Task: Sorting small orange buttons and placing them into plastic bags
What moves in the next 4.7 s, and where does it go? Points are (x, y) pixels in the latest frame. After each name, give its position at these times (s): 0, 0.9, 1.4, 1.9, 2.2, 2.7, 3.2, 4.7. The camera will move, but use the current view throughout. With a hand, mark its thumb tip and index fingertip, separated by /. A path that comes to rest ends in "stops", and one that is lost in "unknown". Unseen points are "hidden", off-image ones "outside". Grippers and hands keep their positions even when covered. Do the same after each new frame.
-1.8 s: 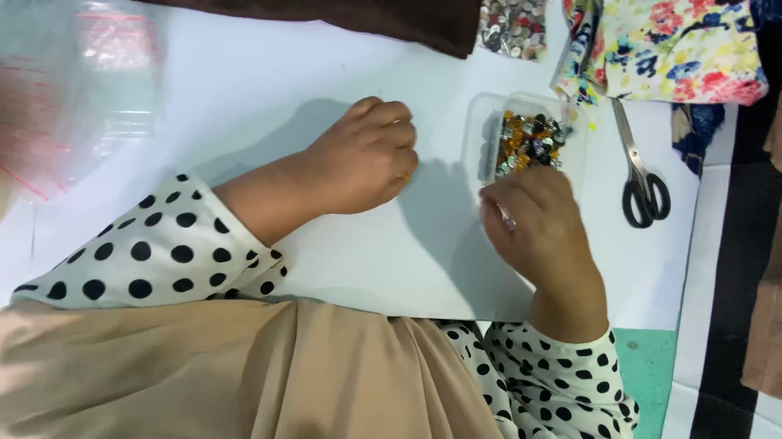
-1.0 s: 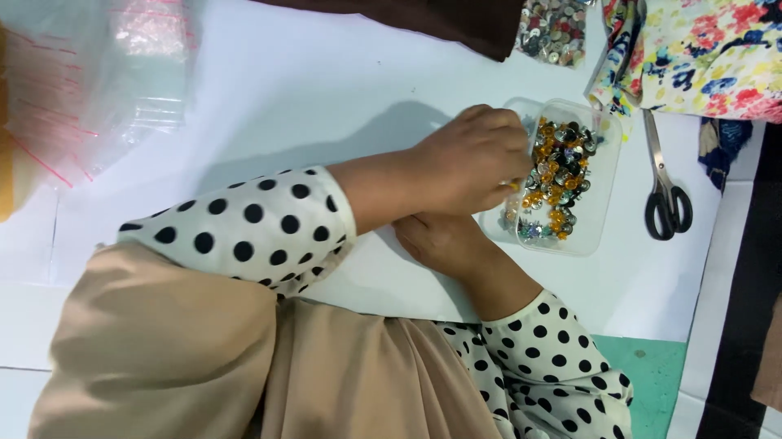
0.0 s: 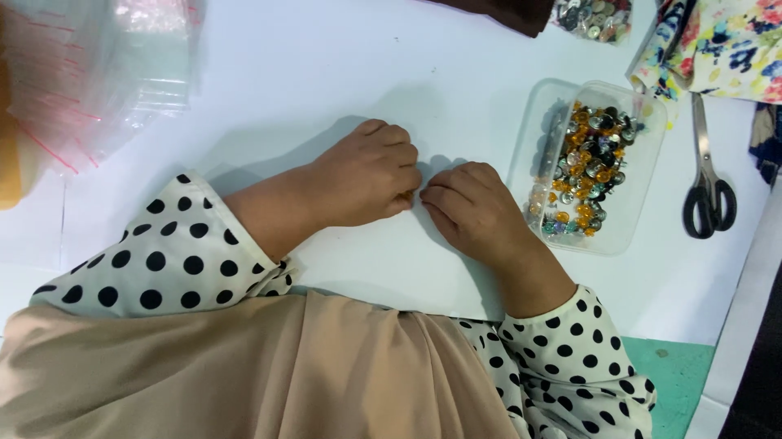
small orange button: hidden hidden hidden (628, 165) (629, 158) (628, 162) (569, 191) hidden
left hand: (408, 199)/(398, 187) (411, 192)/(415, 164) (408, 176)/(409, 153) (420, 169)/(424, 155) (551, 207)/(554, 194) (605, 173)/(597, 175) (412, 169)/(414, 165) (596, 186)/(581, 192)
right hand: (425, 194)/(422, 195) (651, 173)/(644, 154) (612, 188)/(627, 172) (636, 175)/(651, 164) (635, 169)/(655, 162) (645, 172)/(666, 166) (577, 187)/(587, 190) (598, 211)/(604, 205)

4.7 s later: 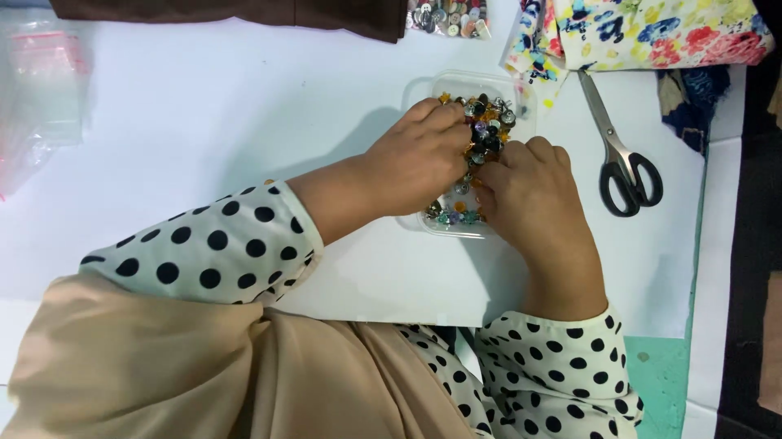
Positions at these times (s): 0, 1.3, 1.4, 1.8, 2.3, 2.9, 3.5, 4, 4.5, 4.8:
small orange button: hidden (357, 153) (295, 139) (252, 158) (267, 174) (266, 184) (265, 194) stops
small orange button: hidden hidden hidden hidden (297, 179) (312, 194) stops
left hand: (464, 160)/(449, 167) (337, 127)/(326, 146) (276, 145)/(273, 135) (233, 158)/(227, 148) (245, 177)/(244, 163) (239, 190)/(243, 171) (246, 183)/(255, 161) (340, 213)/(333, 212) (452, 154)/(447, 163) (435, 162)/(443, 165)
right hand: (485, 187)/(488, 181) (470, 175)/(478, 166) (451, 159)/(459, 163) (265, 191)/(256, 188) (271, 172)/(273, 168) (285, 194)/(268, 163) (348, 171)/(347, 154) (477, 182)/(451, 176) (470, 190)/(473, 189) (474, 191)/(478, 191)

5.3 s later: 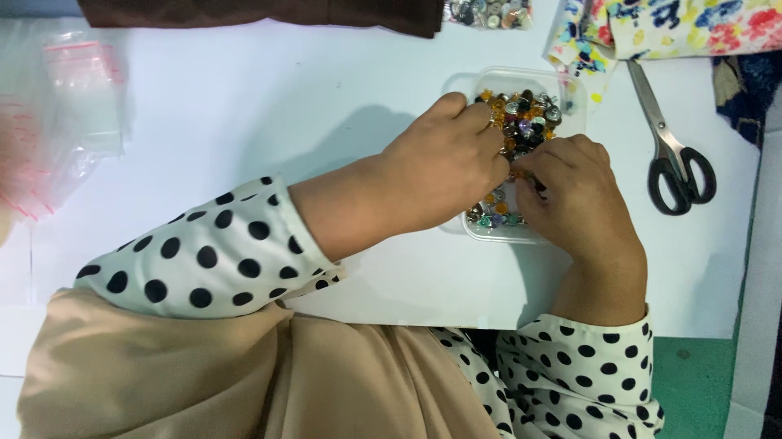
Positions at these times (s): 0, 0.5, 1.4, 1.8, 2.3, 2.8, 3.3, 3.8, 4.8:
small orange button: hidden (294, 161) (296, 182) (292, 189) (284, 191) stops
left hand: (482, 158)/(478, 173) (292, 158)/(289, 159) (286, 178)/(292, 175) (284, 191)/(288, 183) (288, 200)/(285, 183) (288, 200)/(285, 170) (280, 170)/(282, 166) (279, 148)/(284, 143) (479, 173)/(469, 185)
right hand: (515, 179)/(521, 171) (342, 203)/(332, 191) (336, 186)/(325, 171) (329, 193)/(317, 187) (293, 219)/(284, 196) (288, 230)/(280, 187) (307, 215)/(307, 177) (537, 131)/(528, 120) (523, 177)/(524, 169)

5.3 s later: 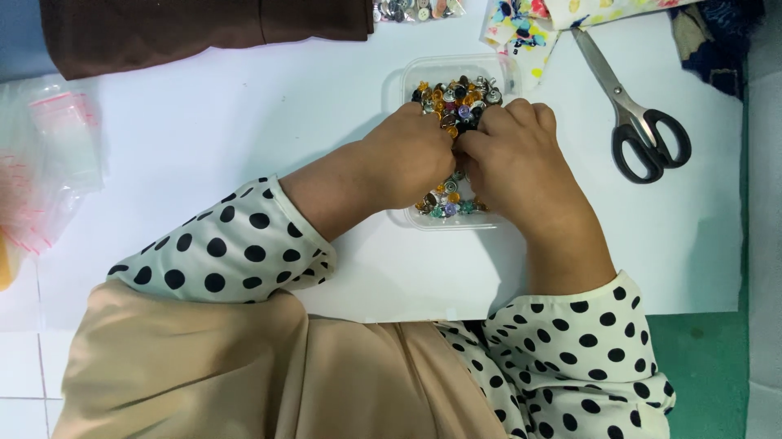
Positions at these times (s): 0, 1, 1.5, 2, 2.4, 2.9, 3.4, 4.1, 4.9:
small orange button: hidden hidden hidden (219, 182) (221, 192) (223, 204) (236, 197) (234, 200) (231, 204)
small orange button: hidden hidden hidden (351, 210) (257, 213) (265, 211) stops
left hand: (423, 168)/(420, 175) (415, 161)/(414, 175) (386, 147)/(373, 164) (218, 183)/(204, 179) (203, 185)/(194, 198) (224, 211)/(213, 193) (231, 223)/(223, 191) (237, 223)/(225, 204) (227, 214)/(221, 194)
right hand: (474, 159)/(470, 153) (465, 169)/(464, 154) (470, 155)/(472, 145) (332, 211)/(336, 207) (239, 210)/(237, 205) (254, 212)/(240, 191) (263, 220)/(245, 175) (256, 217)/(229, 184) (264, 194)/(232, 181)

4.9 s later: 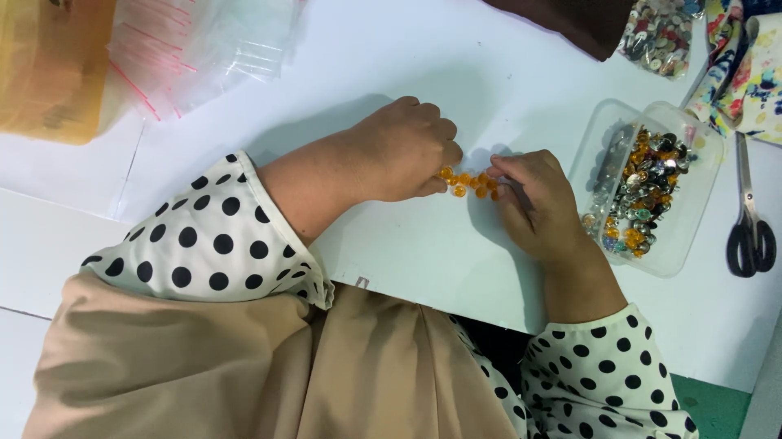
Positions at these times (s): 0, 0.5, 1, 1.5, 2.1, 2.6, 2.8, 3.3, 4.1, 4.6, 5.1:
left hand: (436, 182)/(437, 160) (435, 182)/(440, 163) (435, 181)/(444, 163) (424, 180)/(439, 158) (439, 178)/(446, 165) (445, 187)/(466, 174) (446, 182)/(461, 164) (446, 196)/(467, 166) (440, 197)/(462, 171) (446, 201)/(471, 166) (448, 201)/(470, 172)
right hand: (501, 181)/(492, 158) (506, 179)/(498, 160) (496, 184)/(489, 160) (501, 179)/(492, 161) (508, 180)/(490, 161) (511, 174)/(492, 157) (492, 186)/(488, 155) (485, 190)/(486, 155) (486, 195)/(486, 163) (496, 195)/(495, 160) (511, 184)/(500, 154)

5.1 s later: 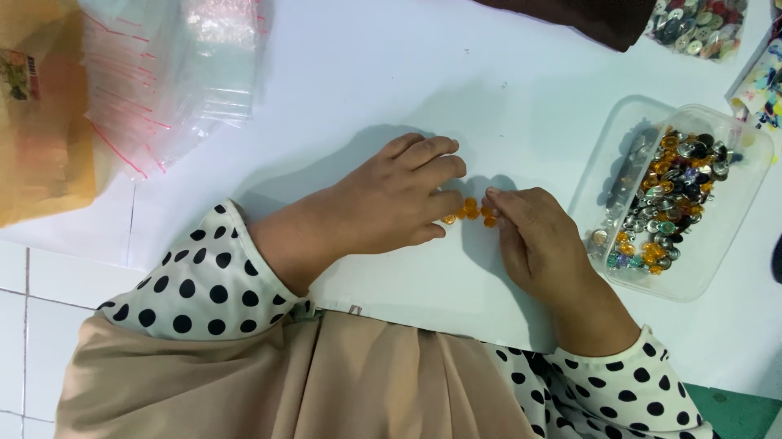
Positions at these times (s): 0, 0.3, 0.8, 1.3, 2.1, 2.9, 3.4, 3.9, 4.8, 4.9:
left hand: (438, 228)/(459, 199) (437, 231)/(454, 188) (441, 215)/(453, 185) (434, 204)/(437, 182) (442, 190)/(439, 177) (427, 193)/(431, 180) (453, 206)/(450, 199) (514, 289)/(521, 276) (674, 201)/(670, 200) (672, 199)/(668, 200)
right hand: (505, 212)/(488, 186) (477, 219)/(482, 187) (480, 218)/(480, 190) (471, 234)/(460, 211) (499, 216)/(477, 199) (498, 212)/(483, 189) (507, 233)/(490, 217) (744, 237)/(733, 216) (693, 201)/(701, 194) (715, 199)/(725, 194)

